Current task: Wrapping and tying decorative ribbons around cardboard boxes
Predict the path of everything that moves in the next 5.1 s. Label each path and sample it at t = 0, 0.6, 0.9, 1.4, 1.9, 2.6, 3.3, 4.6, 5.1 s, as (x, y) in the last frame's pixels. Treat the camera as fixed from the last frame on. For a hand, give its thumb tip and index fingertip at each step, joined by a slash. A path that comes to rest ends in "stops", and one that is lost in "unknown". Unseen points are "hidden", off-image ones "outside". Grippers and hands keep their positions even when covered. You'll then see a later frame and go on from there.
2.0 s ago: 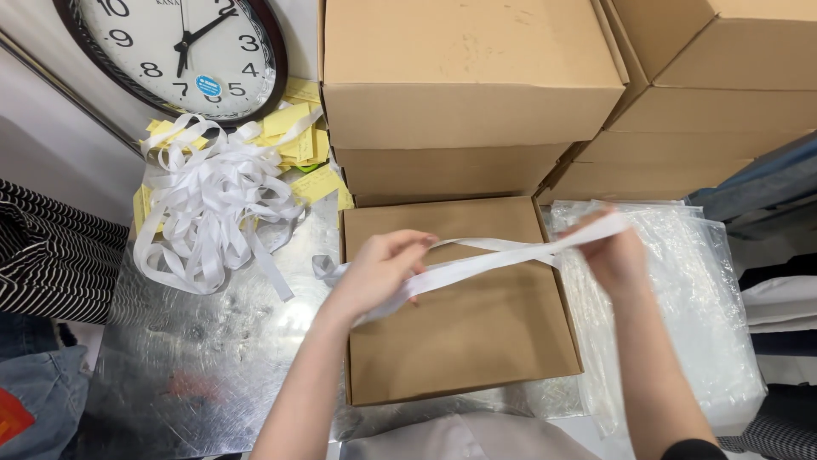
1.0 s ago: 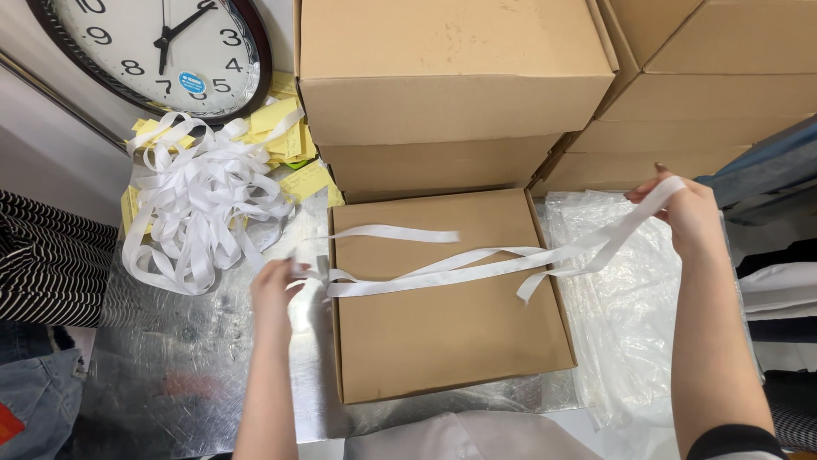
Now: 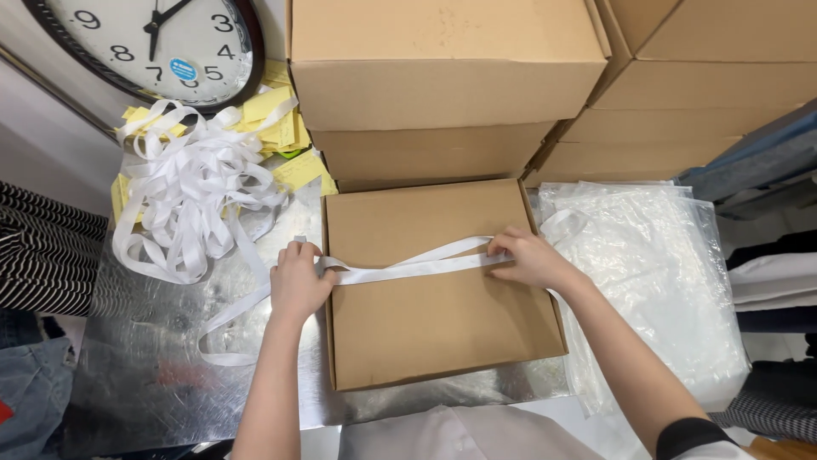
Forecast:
white satin ribbon: (428, 266) (419, 266) (418, 264) (418, 271) (412, 273) (410, 260) (394, 291) (409, 326) (411, 330)
left hand: (329, 275)/(319, 258) (312, 274)/(320, 285) (308, 278)/(313, 292) (306, 296)/(312, 315) (302, 282)/(332, 306) (324, 323)/(329, 337) (370, 380)/(375, 407) outside outside
right hand: (494, 277)/(493, 257) (495, 266)/(494, 244) (500, 259)/(504, 255) (508, 253)/(513, 244) (501, 280)/(503, 272) (511, 225)/(509, 226) (423, 176)/(419, 182) (418, 206)/(429, 211) (393, 231)/(392, 211)

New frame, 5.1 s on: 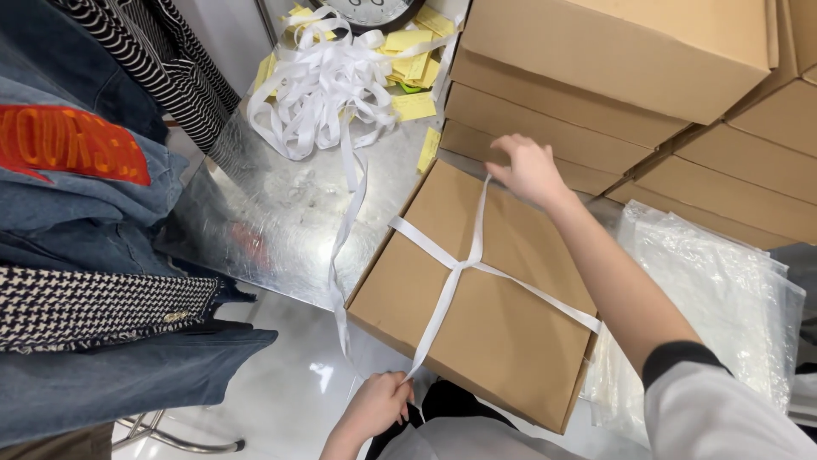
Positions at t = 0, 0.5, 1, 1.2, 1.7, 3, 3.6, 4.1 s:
flat brown cardboard box: (477, 291) (486, 285) (488, 276) (481, 273) (471, 259) (478, 274) (471, 280) (471, 291)
white satin ribbon: (465, 264) (462, 262) (463, 264) (465, 265) (465, 265) (490, 259) (481, 250) (480, 252)
left hand: (404, 383)/(405, 406) (381, 402)/(388, 419) (337, 366)/(333, 342) (309, 315)/(305, 306) (396, 276)/(377, 270) (469, 187)/(455, 159) (467, 174)/(445, 176) (474, 170)/(443, 181)
right hand: (489, 166)/(494, 151) (465, 235)/(477, 204) (473, 235)/(484, 202) (521, 269)/(550, 227) (529, 412)/(573, 336) (548, 352)/(534, 355) (503, 302)/(507, 302) (500, 315)/(513, 321)

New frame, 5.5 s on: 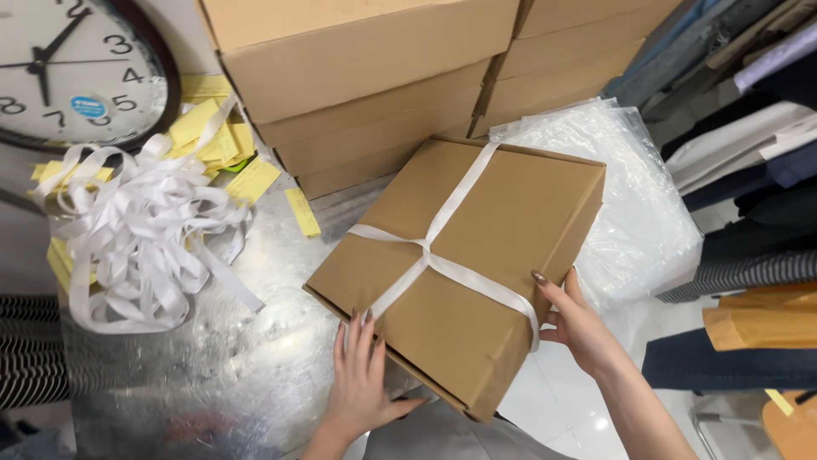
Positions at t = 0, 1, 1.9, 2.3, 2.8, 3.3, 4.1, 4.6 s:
flat brown cardboard box: (460, 271) (422, 227) (383, 198) (384, 196) (377, 181) (381, 175) (394, 180) (398, 211)
white satin ribbon: (426, 252) (408, 274) (359, 238) (361, 234) (369, 229) (378, 229) (387, 244) (387, 280)
left hand: (431, 396)/(383, 338) (351, 341)/(259, 273) (323, 318)/(255, 240) (328, 296)/(272, 243) (326, 277)/(268, 223) (341, 262)/(274, 219) (341, 278)/(287, 235) (348, 286)/(310, 260)
right hand: (538, 278)/(540, 252) (620, 147)/(572, 128) (519, 208)/(526, 159) (505, 233)/(511, 198) (488, 274)/(485, 269) (492, 342)/(504, 353) (483, 184)/(489, 132) (509, 191)/(510, 162)

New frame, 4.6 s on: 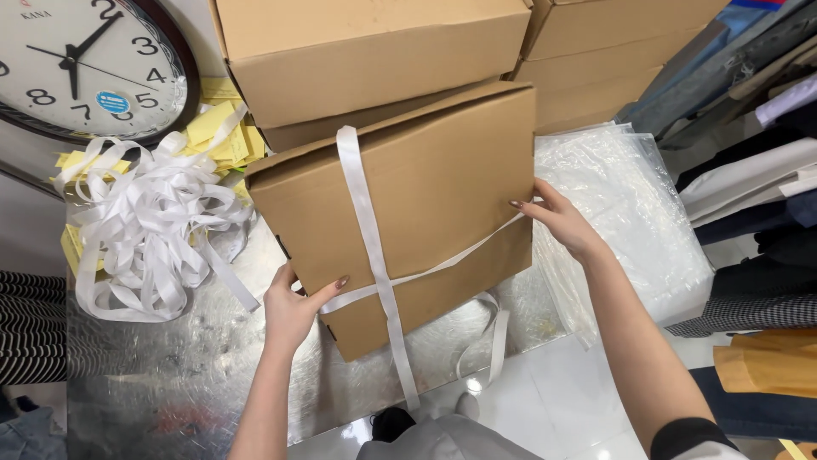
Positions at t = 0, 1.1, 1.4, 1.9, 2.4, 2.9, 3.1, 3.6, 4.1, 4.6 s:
flat brown cardboard box: (402, 217) (422, 260) (421, 257) (430, 261) stops
white satin ribbon: (383, 282) (395, 280) (389, 281) (390, 282) (397, 278) (402, 289) (409, 293) (450, 291) (442, 274) (431, 269)
left hand: (344, 286)/(310, 257) (372, 276)/(343, 284) (362, 275)/(332, 285) (423, 342)/(393, 373) (427, 359)/(422, 364) (442, 373)/(439, 388) (451, 364)/(458, 388) (490, 356)/(492, 389) stops
right hand: (509, 204)/(514, 176) (496, 221)/(516, 201) (500, 222)/(525, 202) (462, 386)/(466, 369) (455, 383)/(455, 377) (502, 411)/(500, 416) (542, 404)/(532, 411) (538, 225)/(526, 217) (438, 141)/(430, 129) (393, 224)/(428, 226)

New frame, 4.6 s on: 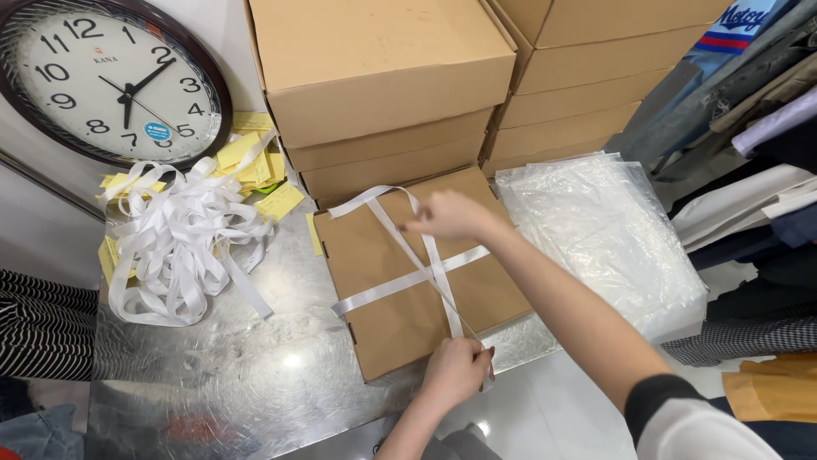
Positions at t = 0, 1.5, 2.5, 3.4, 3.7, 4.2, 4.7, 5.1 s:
white satin ribbon: (431, 271) (427, 262) (446, 256) (441, 261) (437, 260) (434, 261) (426, 264) (416, 270)
left hand: (488, 350)/(491, 380) (401, 222)/(406, 252) (413, 182)/(423, 220) (427, 163)/(446, 195) (433, 160)/(453, 190) (427, 175)/(427, 193) (407, 178)/(414, 183) (387, 183)/(387, 197)
right hand: (397, 228)/(428, 233) (415, 225)/(425, 226) (437, 151)/(436, 164) (421, 123)/(424, 133) (393, 122)/(389, 117) (426, 180)/(395, 161) (441, 120)/(435, 138) (488, 126)/(479, 142)

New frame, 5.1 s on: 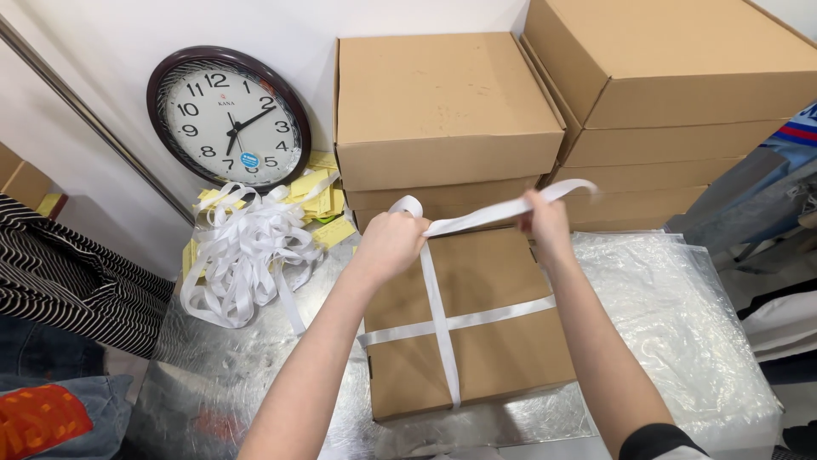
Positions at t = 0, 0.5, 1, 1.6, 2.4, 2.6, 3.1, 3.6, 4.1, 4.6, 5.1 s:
white satin ribbon: (439, 317) (441, 318) (441, 302) (450, 313) (464, 307) (463, 309) (453, 314) (451, 319) (451, 320) (445, 319) (439, 318)
left hand: (421, 233)/(419, 245) (428, 228)/(423, 233) (416, 239)/(414, 245) (437, 262)/(431, 262) (406, 248)/(406, 254) (393, 255)/(389, 265) (368, 288)/(364, 294) (354, 288)/(351, 294) (351, 290)/(348, 297) (350, 287)/(345, 297) (348, 280)/(349, 290)
right hand: (527, 193)/(517, 206) (461, 285)/(449, 283) (413, 309)/(429, 289) (433, 273)/(430, 281) (531, 291)/(543, 310) (558, 297)/(575, 315) (560, 337)/(572, 351) (565, 345)/(582, 360) (571, 346)/(584, 358) (568, 306)/(570, 315) (419, 302)/(418, 281)

